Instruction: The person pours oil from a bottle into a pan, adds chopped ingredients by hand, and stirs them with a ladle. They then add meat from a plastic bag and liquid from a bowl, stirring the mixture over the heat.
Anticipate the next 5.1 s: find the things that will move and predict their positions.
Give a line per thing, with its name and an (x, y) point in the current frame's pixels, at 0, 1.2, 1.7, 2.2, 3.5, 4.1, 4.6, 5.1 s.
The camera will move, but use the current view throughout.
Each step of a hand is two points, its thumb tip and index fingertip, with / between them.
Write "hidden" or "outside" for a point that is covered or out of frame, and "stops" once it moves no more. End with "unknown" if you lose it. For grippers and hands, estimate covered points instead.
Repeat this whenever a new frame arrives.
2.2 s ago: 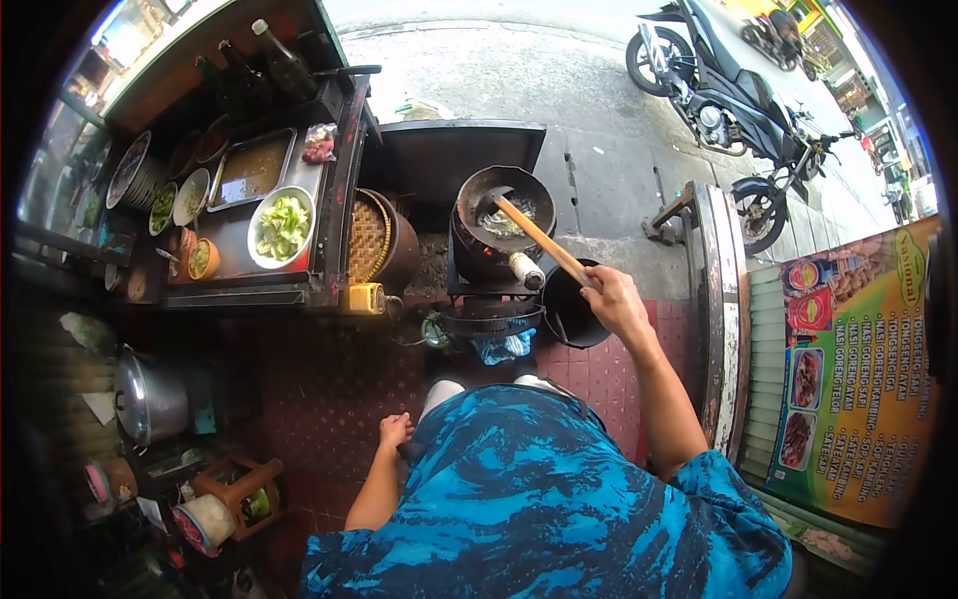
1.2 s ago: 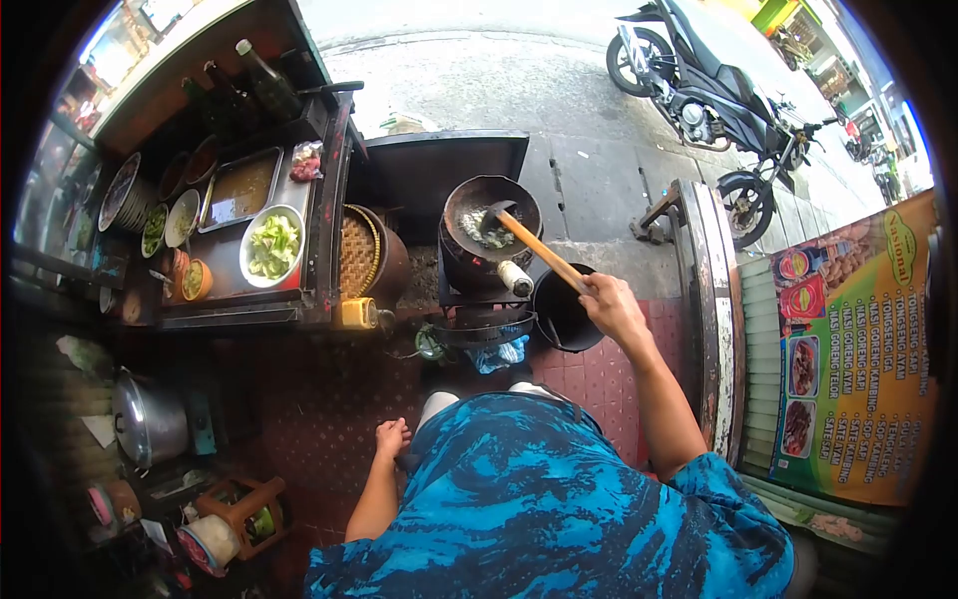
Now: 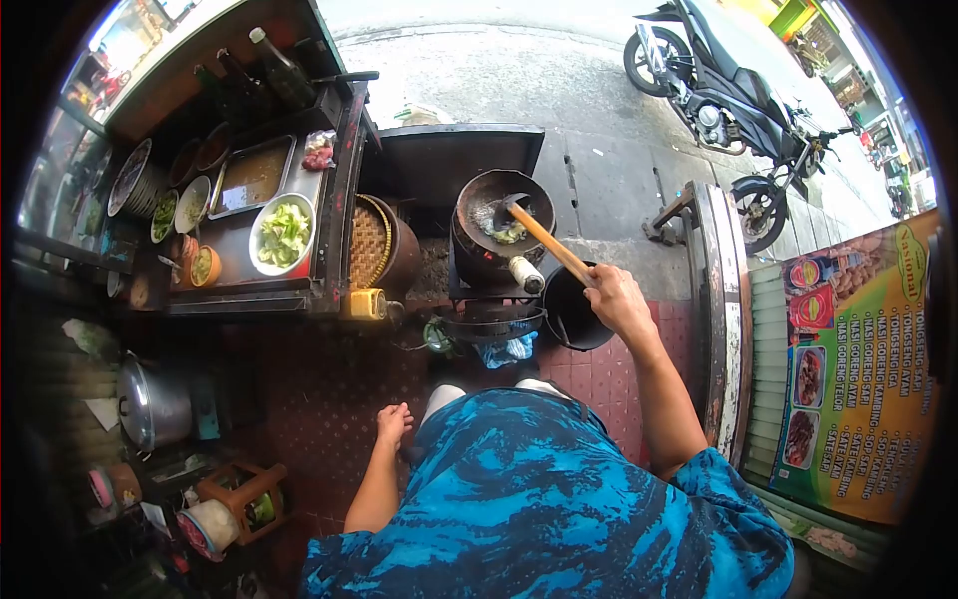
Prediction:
right hand: (591, 289)/(595, 272) (603, 306)/(609, 288) (583, 289)/(589, 272) (579, 295)/(584, 276) (596, 291)/(601, 274) (581, 289)/(585, 270) (591, 299)/(597, 280) (588, 290)/(594, 273)

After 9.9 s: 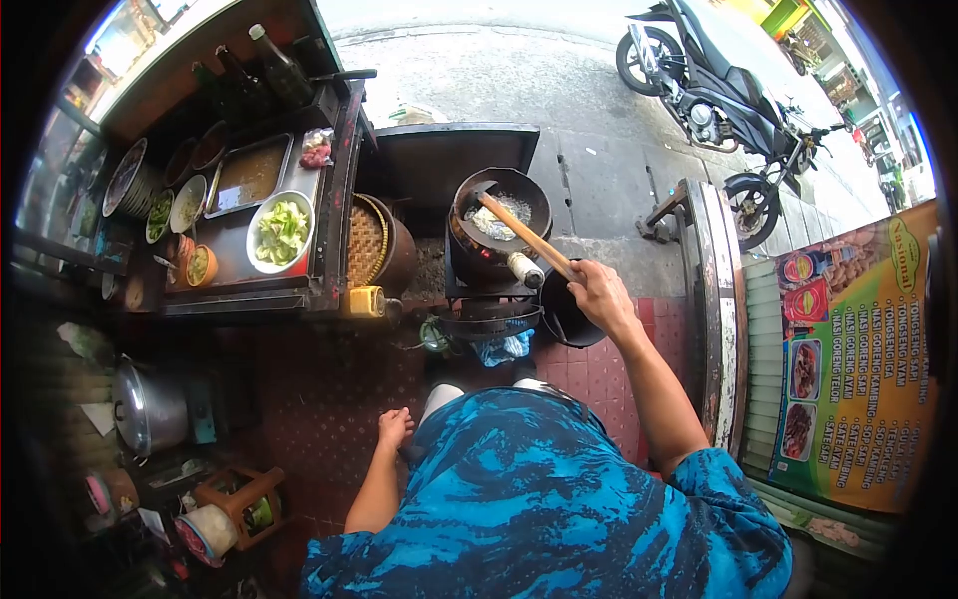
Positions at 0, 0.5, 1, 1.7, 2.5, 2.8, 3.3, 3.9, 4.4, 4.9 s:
wooden-handled metal ladle: (525, 235) (557, 234) (549, 231) (536, 230) (532, 231) (537, 229) (528, 234) (571, 235) (570, 241) (555, 198)
left hand: (406, 407)/(408, 413) (406, 412)/(408, 417) (403, 404)/(407, 409) (406, 407)/(408, 412) (406, 405)/(409, 409) (408, 406)/(410, 411) (411, 408)/(413, 414) (419, 416)/(422, 422) (434, 414)/(436, 420) (341, 285)/(337, 287)
right hand: (576, 286)/(580, 267) (599, 286)/(603, 269) (586, 282)/(590, 265) (579, 280)/(583, 262) (579, 280)/(584, 264) (587, 282)/(591, 265) (577, 287)/(580, 268) (617, 287)/(621, 270) (627, 303)/(628, 285) (608, 302)/(608, 285)

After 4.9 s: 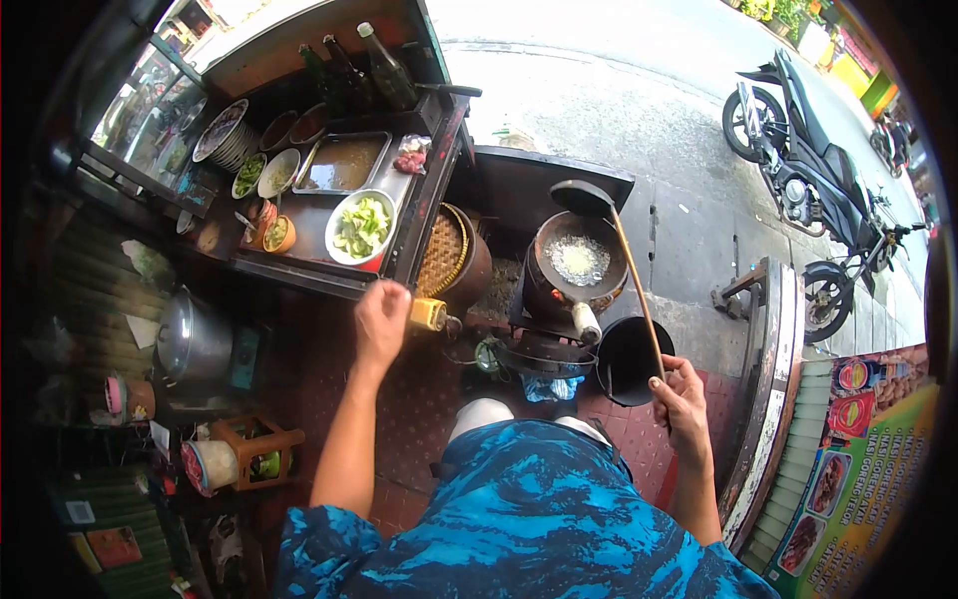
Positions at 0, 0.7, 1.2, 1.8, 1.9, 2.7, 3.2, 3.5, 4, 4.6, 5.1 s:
wooden-handled metal ladle: (629, 262) (451, 290) (466, 305) stops
small clear plastic bag of meat: (412, 154) (418, 154) (410, 165) (554, 214) (581, 235) (607, 258) (588, 242) (590, 232) (626, 194) (413, 375) hidden
left hand: (406, 295)/(401, 296) (412, 152)/(425, 129) (413, 166)/(410, 144) (556, 213)/(555, 191) (585, 230)/(581, 210) (581, 288)/(565, 263) (447, 431)/(442, 427) (437, 456)/(435, 455) (452, 456)/(450, 454) (409, 445)/(403, 439) (374, 448)/(363, 442)
right hand: (653, 379)/(658, 362) (475, 325)/(481, 315) (507, 365)/(523, 343) (581, 258)/(580, 240) (603, 250)/(595, 233) (616, 252)/(616, 251) (602, 238)/(602, 237) (609, 224)/(613, 223) (661, 227)/(655, 211) (438, 411)/(421, 391) (394, 368)/(398, 345)

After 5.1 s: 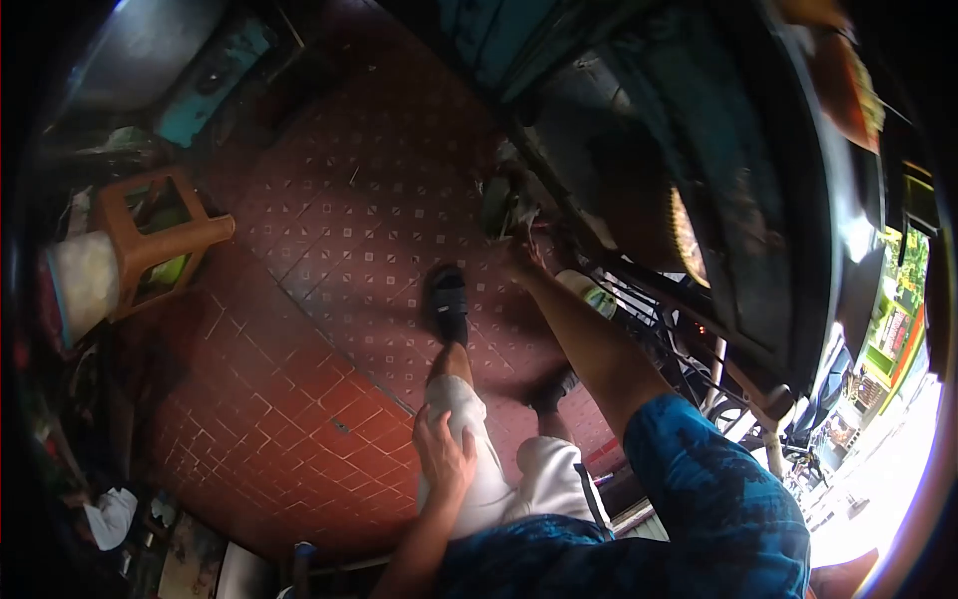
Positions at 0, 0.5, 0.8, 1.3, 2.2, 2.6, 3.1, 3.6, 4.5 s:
wooden-handled metal ladle: (744, 380) (744, 380) (744, 380) (744, 380) (815, 375) (821, 459) (790, 457) stops
left hand: (467, 429)/(448, 411) (454, 426)/(432, 405) (466, 424)/(450, 406) (511, 468)/(498, 473) (512, 442)/(508, 440) (596, 435)/(594, 433) (616, 461)/(613, 457) (603, 454)/(600, 452) (603, 436)/(600, 435)
right hand: (501, 259)/(522, 225) (508, 201)/(521, 177) (510, 304)/(516, 288) (707, 432)/(690, 439) (801, 395)/(799, 389) (786, 503)/(798, 485) (759, 494)/(764, 485) (765, 492)/(773, 482) (769, 495)/(774, 486)

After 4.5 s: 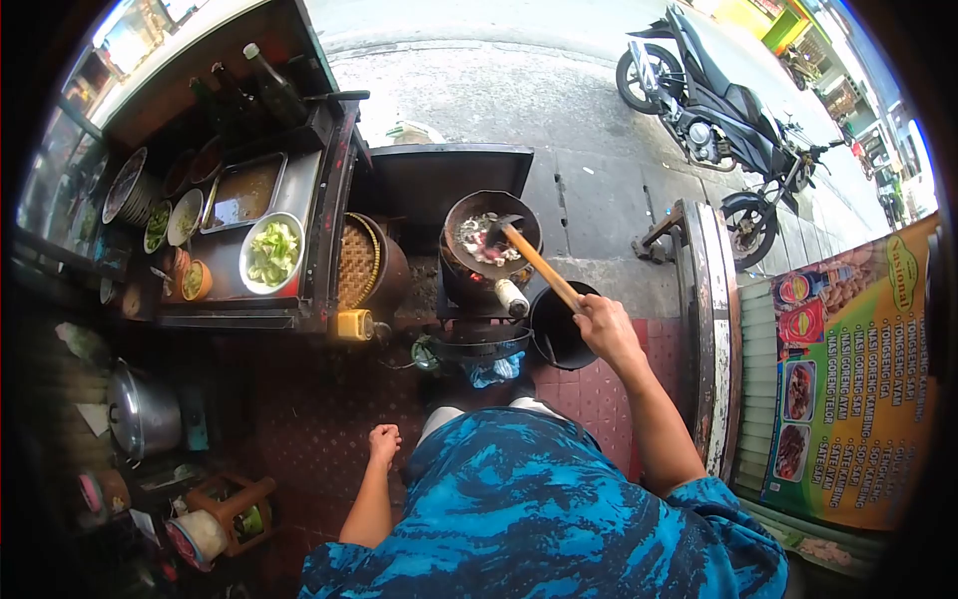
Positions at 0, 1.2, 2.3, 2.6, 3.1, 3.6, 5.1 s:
wooden-handled metal ladle: (539, 264) (539, 271) (511, 260) (526, 265) (506, 262) (518, 262) (543, 264)
left hand: (395, 426)/(397, 427) (404, 444)/(406, 446) (404, 435)/(406, 436) (401, 430)/(403, 430) (394, 438)/(397, 442) (370, 425)/(374, 433) (406, 432)/(408, 435)
right hand: (580, 314)/(582, 300) (593, 323)/(596, 306) (564, 317)/(566, 297) (572, 310)/(576, 295) (556, 320)/(561, 303) (561, 319)/(570, 303) (590, 312)/(587, 295)

